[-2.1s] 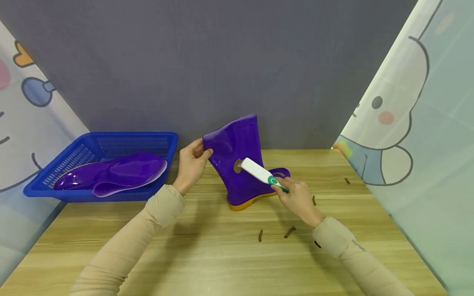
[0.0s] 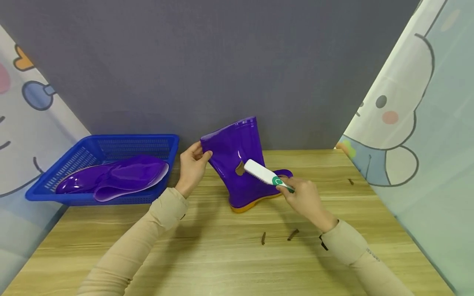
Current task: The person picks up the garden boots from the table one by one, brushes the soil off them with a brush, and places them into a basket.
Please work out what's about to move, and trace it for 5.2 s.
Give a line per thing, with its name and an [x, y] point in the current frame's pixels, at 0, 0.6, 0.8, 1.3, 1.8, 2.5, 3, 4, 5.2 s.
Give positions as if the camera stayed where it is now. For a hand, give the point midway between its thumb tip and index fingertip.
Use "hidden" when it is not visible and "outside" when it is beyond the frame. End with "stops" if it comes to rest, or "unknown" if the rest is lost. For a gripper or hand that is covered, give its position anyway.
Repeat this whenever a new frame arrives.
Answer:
white brush with green handle: [268, 176] [259, 170] [260, 173] [262, 178] [267, 181] [258, 174] [264, 182] [260, 172] [271, 187]
right hand: [278, 186] [267, 181] [270, 184] [274, 188] [278, 191] [268, 185] [274, 193] [270, 183] [282, 198]

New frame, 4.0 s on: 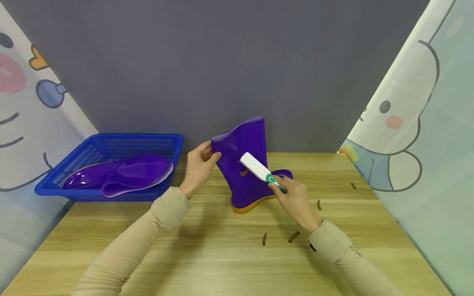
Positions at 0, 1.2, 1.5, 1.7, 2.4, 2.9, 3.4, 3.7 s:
purple rubber boot: [244, 166] [243, 165] [245, 164] [245, 164] [243, 164] [247, 166] [248, 164] [254, 153]
white brush with green handle: [263, 173] [273, 188] [279, 184] [273, 178] [277, 190] [288, 188] [288, 185] [303, 183]
left hand: [218, 146] [214, 145] [215, 145] [216, 145] [215, 145] [218, 145] [224, 138] [230, 119]
right hand: [272, 184] [284, 199] [291, 197] [284, 190] [288, 202] [301, 199] [301, 197] [315, 196]

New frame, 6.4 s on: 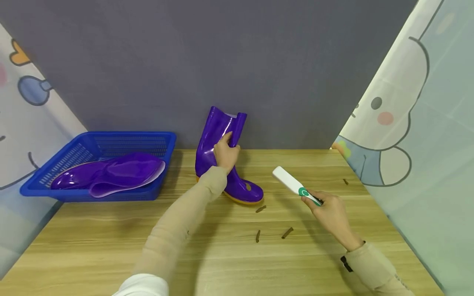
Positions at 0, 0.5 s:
left hand: [233, 137] [222, 125]

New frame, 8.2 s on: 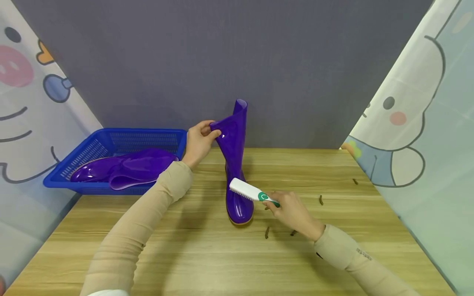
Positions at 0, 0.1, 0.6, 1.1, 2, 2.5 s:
white brush with green handle: [253, 192] [255, 195] [270, 205] [247, 198] [267, 197] [273, 205]
right hand: [265, 206] [266, 208] [281, 216] [258, 207] [279, 209] [284, 215]

